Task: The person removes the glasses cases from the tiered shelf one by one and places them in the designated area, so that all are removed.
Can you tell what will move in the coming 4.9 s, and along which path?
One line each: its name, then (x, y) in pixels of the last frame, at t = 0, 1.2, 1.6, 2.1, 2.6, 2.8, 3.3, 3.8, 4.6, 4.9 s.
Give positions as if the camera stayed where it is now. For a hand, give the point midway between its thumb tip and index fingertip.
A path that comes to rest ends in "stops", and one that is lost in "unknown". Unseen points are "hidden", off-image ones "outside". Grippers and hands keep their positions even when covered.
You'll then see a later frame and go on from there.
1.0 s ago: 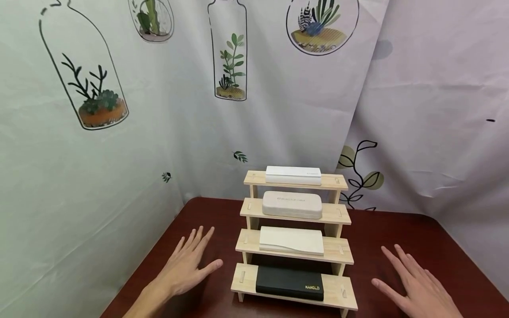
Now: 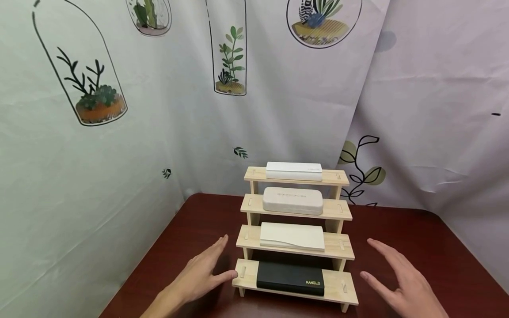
left hand: (229, 256) (239, 273) stops
right hand: (363, 259) (340, 283) (331, 285) (321, 283) (315, 281) stops

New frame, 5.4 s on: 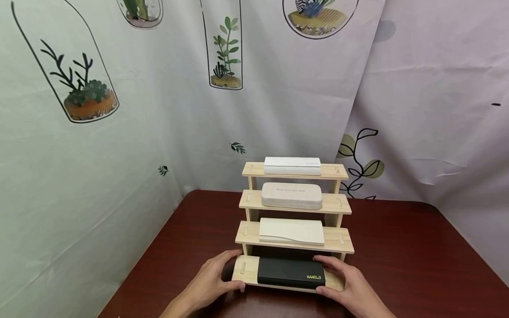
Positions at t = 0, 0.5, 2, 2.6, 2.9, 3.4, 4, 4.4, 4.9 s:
black glasses case with gold lettering: (291, 272) (292, 273) (299, 274) (311, 271) (327, 265) (360, 246) (387, 233) (393, 234) (395, 233)
right hand: (312, 276) (313, 276) (322, 276) (336, 273) (355, 267) (389, 250) (419, 241) (425, 240) (427, 238)

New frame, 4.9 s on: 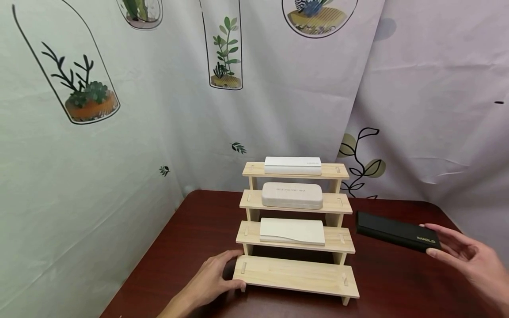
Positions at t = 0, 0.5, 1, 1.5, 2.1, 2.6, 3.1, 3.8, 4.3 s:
black glasses case with gold lettering: (397, 232) (390, 234) (384, 239) (380, 243) (378, 241) (374, 236) (373, 231) (371, 228) (371, 226)
right hand: (429, 238) (418, 239) (410, 243) (404, 245) (400, 245) (396, 241) (394, 236) (395, 229) (395, 228)

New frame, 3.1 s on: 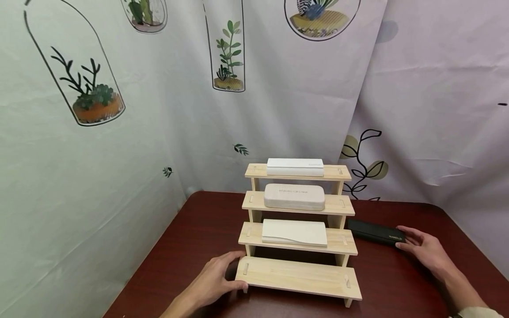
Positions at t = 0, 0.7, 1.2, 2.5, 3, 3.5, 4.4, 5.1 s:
left hand: (244, 271) (244, 272) (244, 272) (243, 271) (243, 271) (243, 272) (243, 271) (234, 259)
right hand: (397, 238) (398, 231) (398, 230) (398, 228) (398, 228) (397, 226) (405, 228) (386, 222)

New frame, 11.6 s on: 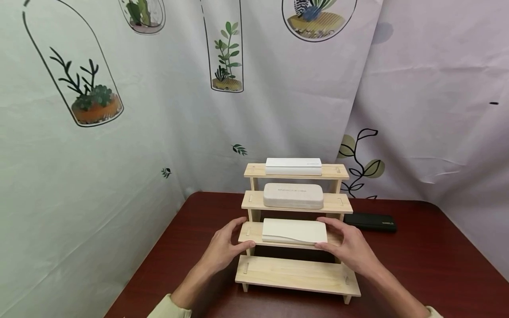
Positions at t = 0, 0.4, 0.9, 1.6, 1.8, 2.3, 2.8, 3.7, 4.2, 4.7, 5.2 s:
cream glasses case with curved flap: (294, 231) (296, 232) (296, 232) (302, 232) (304, 232) (310, 233) (318, 233) (337, 236) (350, 237) (359, 237) (369, 238)
right hand: (314, 234) (315, 233) (316, 234) (322, 234) (324, 234) (331, 234) (341, 235) (360, 239) (373, 241) (385, 240) (396, 241)

